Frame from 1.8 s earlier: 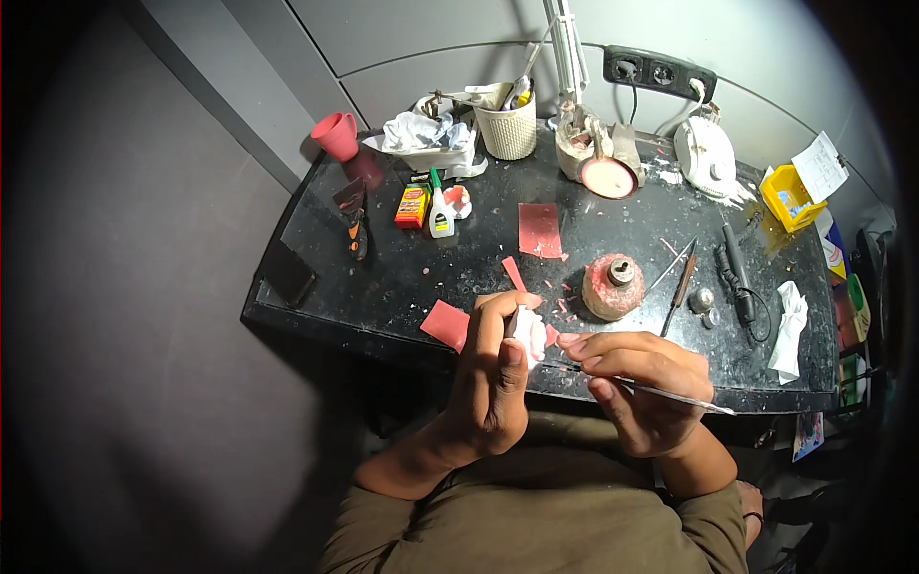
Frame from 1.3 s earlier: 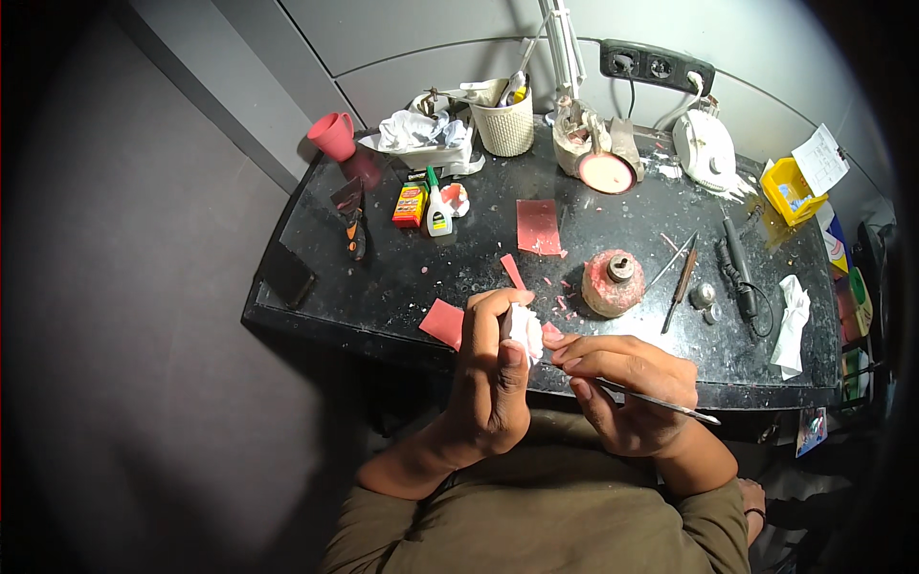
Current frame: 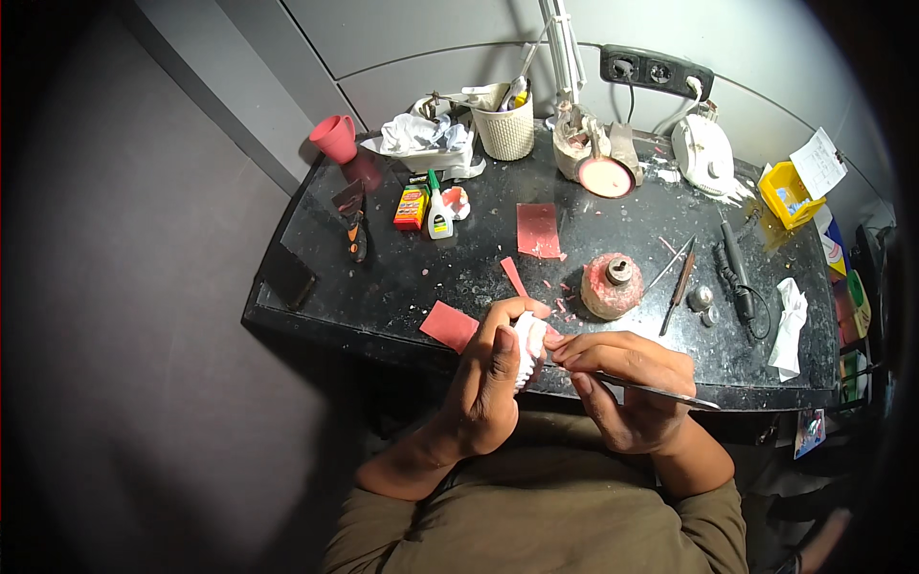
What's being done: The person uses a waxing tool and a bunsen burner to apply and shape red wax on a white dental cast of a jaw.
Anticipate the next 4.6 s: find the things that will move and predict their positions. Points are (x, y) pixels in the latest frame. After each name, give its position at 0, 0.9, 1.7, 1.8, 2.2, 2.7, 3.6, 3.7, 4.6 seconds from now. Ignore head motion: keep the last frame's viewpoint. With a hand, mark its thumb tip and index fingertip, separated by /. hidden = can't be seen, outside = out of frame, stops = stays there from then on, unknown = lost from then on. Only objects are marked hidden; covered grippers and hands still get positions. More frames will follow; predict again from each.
white dental cast with red wax: (528, 347) (534, 343) (527, 387) (528, 386) (542, 361) (543, 350) (542, 355) stops
metal waxing tool: (632, 385) (625, 376) (651, 393) (647, 395) (655, 381) (645, 391) stops
left hand: (498, 327)/(542, 309) (490, 327)/(542, 299) (442, 298)/(561, 382) (445, 298)/(558, 383) (518, 325)/(564, 346) (525, 341)/(538, 310) (516, 331)/(545, 323) (516, 330)/(547, 323) (514, 325)/(556, 329)
right hand: (574, 371)/(573, 356) (569, 363)/(569, 349) (590, 394)/(596, 381) (586, 393)/(592, 380) (596, 376)/(600, 365) (584, 376)/(590, 362) (590, 373)/(588, 363) stops

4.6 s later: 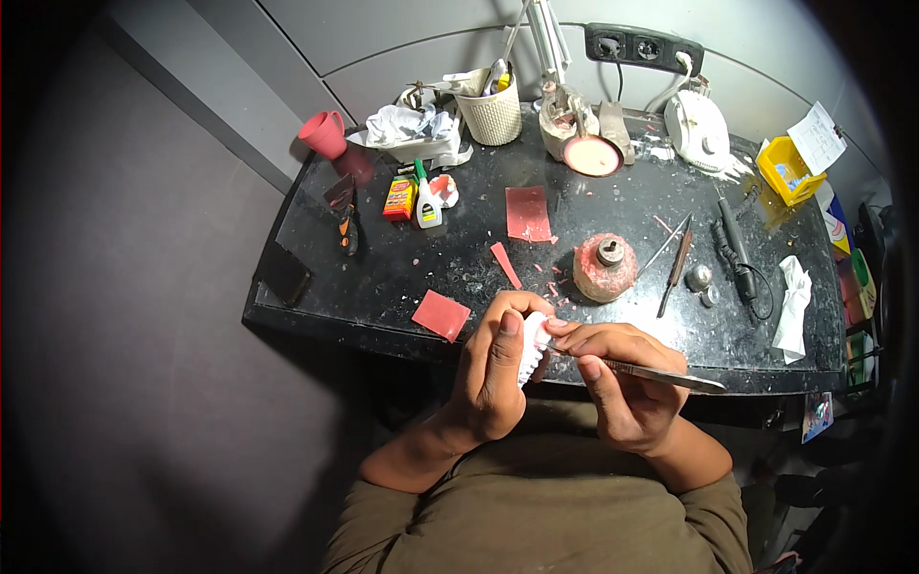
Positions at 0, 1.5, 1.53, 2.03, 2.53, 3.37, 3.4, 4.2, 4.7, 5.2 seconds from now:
white dental cast with red wax: (534, 344) (525, 357) (526, 357) (522, 360) (523, 356) (529, 332) stops
metal waxing tool: (636, 370) (640, 370) (641, 373) (623, 384) (623, 377) (653, 364) (649, 371) (637, 353) (644, 336) (660, 367)
left hand: (500, 311)/(546, 314) (463, 291)/(552, 352) (462, 291)/(552, 354) (473, 308)/(550, 358) (482, 304)/(545, 355) (554, 373)/(540, 306) (562, 377)/(537, 305) (573, 389)/(527, 306) (583, 383)/(523, 305) (582, 386)/(519, 313)
right hand: (580, 355)/(578, 343) (588, 359)/(588, 346) (583, 361)/(583, 348) (561, 377)/(558, 363) (562, 375)/(558, 363) (603, 350)/(603, 331) (598, 352)/(600, 333) (584, 348)/(581, 338) (610, 337)/(601, 327) (608, 350)/(610, 330)

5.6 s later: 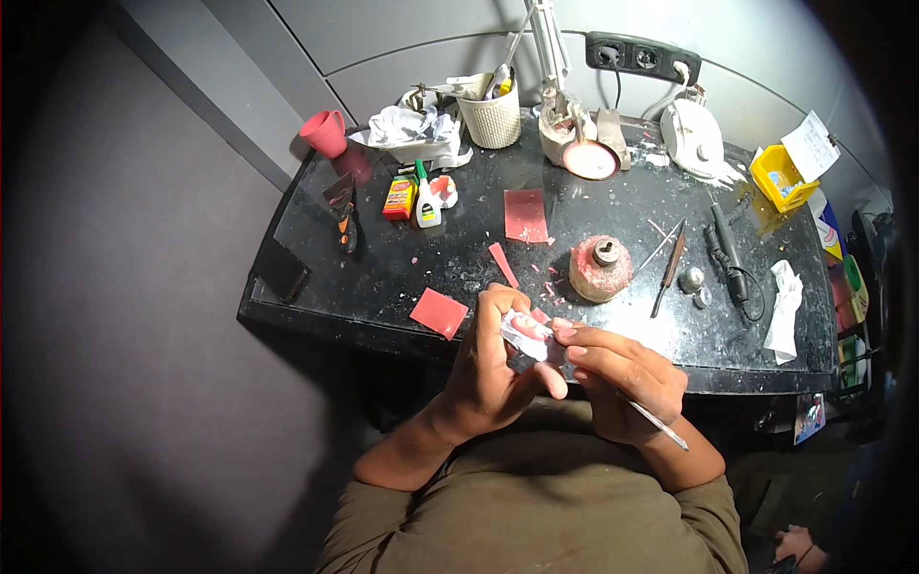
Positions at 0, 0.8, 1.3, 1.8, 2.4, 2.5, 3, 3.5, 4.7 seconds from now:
white dental cast with red wax: (527, 334) (538, 335) (534, 335) (536, 332) (518, 338) (512, 331) (476, 298) (447, 281) (443, 264)
metal waxing tool: (630, 403) (633, 413) (629, 413) (633, 404) (666, 362) (640, 342) (601, 339) (587, 333) (577, 323)
left hand: (572, 409)/(524, 306) (555, 341)/(523, 322) (549, 338)/(521, 323) (556, 345)/(527, 321) (528, 356)/(508, 321) (531, 354)/(498, 316) (476, 299)/(465, 262) (428, 275)/(444, 252) (416, 238)/(460, 230)
right hand: (566, 369)/(572, 344) (569, 365)/(579, 345) (567, 362)/(574, 345) (576, 357)/(578, 345) (616, 313)/(618, 294) (601, 309)/(602, 290) (572, 318)/(577, 293) (559, 323)/(554, 294) (552, 326)/(551, 296)

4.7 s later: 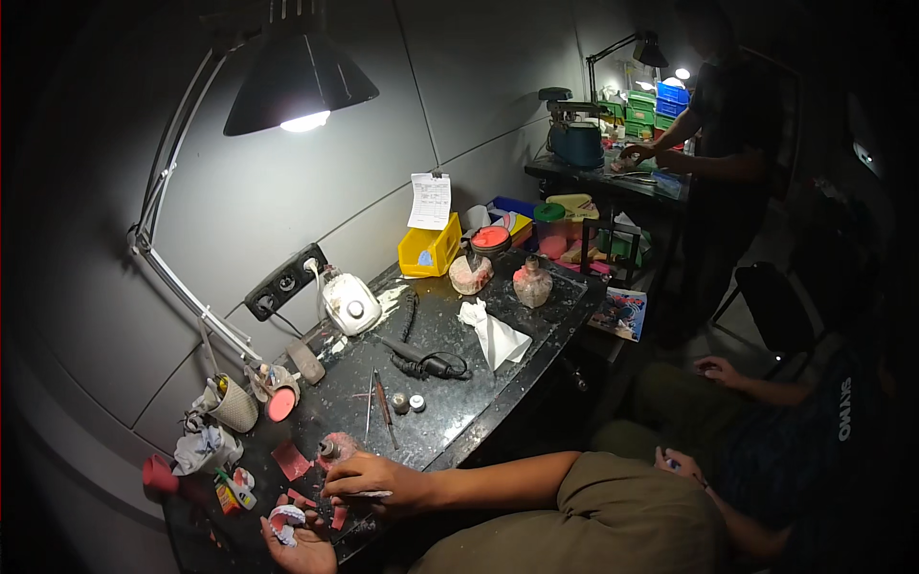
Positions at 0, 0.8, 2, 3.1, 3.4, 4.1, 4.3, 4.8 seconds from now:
white dental cast with red wax: (286, 522) (292, 519) (317, 531) (320, 528) (320, 527) (323, 524) (320, 525) (311, 527)
metal waxing tool: (362, 495) (365, 496) (394, 491) (372, 518) (367, 514) (365, 513) (365, 512) (369, 445)
left hand: (257, 517)/(275, 494) (261, 510)/(278, 491) (267, 529)/(313, 511) (287, 518)/(327, 506) (288, 518)/(327, 506) (292, 515)/(331, 508) (289, 515)/(329, 507) (268, 521)/(316, 510)
right hand: (352, 509)/(329, 496) (345, 510)/(328, 498) (374, 499)/(338, 491) (340, 534)/(323, 528) (339, 531)/(319, 525) (339, 530)/(321, 524) (337, 526)/(322, 523) (359, 453)/(355, 451)

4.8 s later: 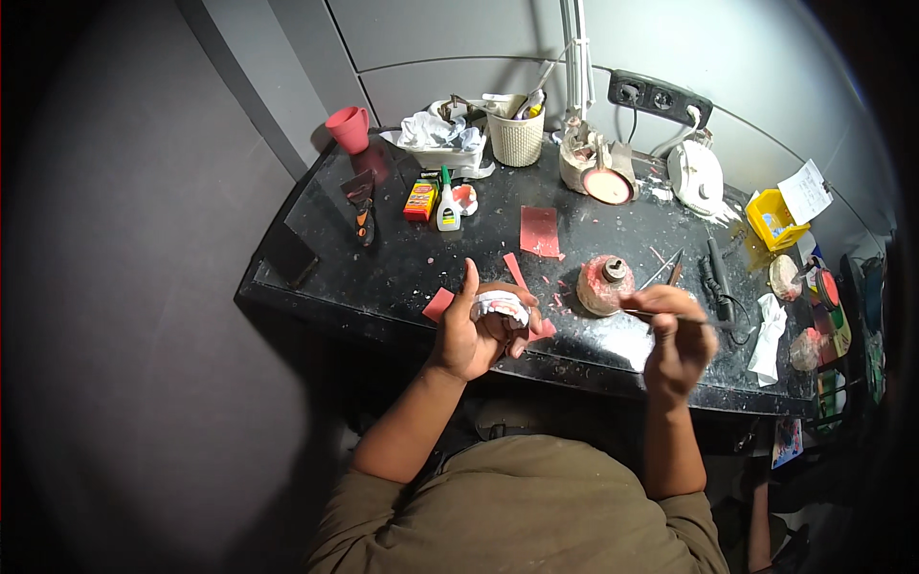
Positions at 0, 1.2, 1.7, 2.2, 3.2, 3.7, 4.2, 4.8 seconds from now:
white dental cast with red wax: (500, 309) (550, 334) (550, 339) (550, 335) (542, 345) (538, 352) (535, 359) (537, 365)
metal waxing tool: (668, 317) (643, 382) (638, 391) (629, 400) (631, 400) (637, 401) (642, 400) (646, 400)
left hand: (458, 262)/(525, 300) (563, 345)/(550, 319) (550, 346)/(547, 322) (547, 340)/(546, 324) (532, 356)/(542, 328) (550, 369)/(544, 334) (549, 381)/(546, 345) (545, 390)/(548, 351)
right hand: (655, 314)/(645, 304) (594, 348)/(600, 336) (586, 353)/(590, 342) (580, 360)/(585, 345) (583, 363)/(587, 349) (586, 369)/(591, 354) (589, 377)/(595, 361) (593, 383)/(594, 367)

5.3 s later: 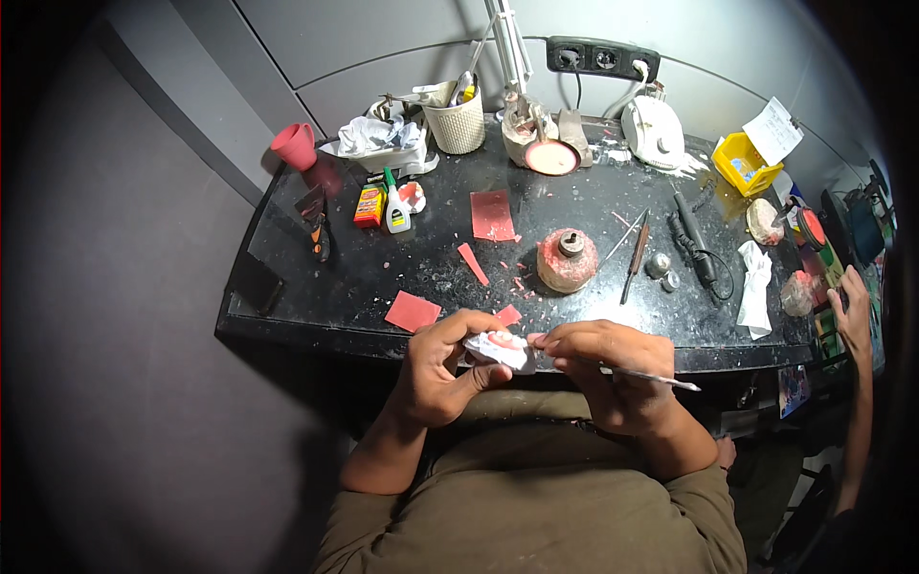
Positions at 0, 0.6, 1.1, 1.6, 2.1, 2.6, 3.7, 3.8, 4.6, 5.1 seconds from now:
metal waxing tool: (615, 370) (598, 360) (595, 361) (593, 354) (592, 346) (625, 316) (604, 382) stops
left hand: (514, 371)/(506, 333) (526, 363)/(498, 336) (520, 363)/(496, 340) (520, 369)/(494, 341) (516, 385)/(493, 348) (523, 388)/(500, 345) (536, 342)/(500, 321) (533, 341)/(498, 324) (526, 342)/(489, 333) (521, 340)/(495, 336)
right hand: (556, 360)/(551, 348) (541, 362)/(539, 349) (538, 365)/(535, 352) (541, 363)/(536, 355) (545, 358)/(536, 355) (592, 328)/(577, 319) (551, 354)/(553, 338) (551, 354)/(552, 338) (541, 360)/(543, 348) (541, 357)/(543, 344)

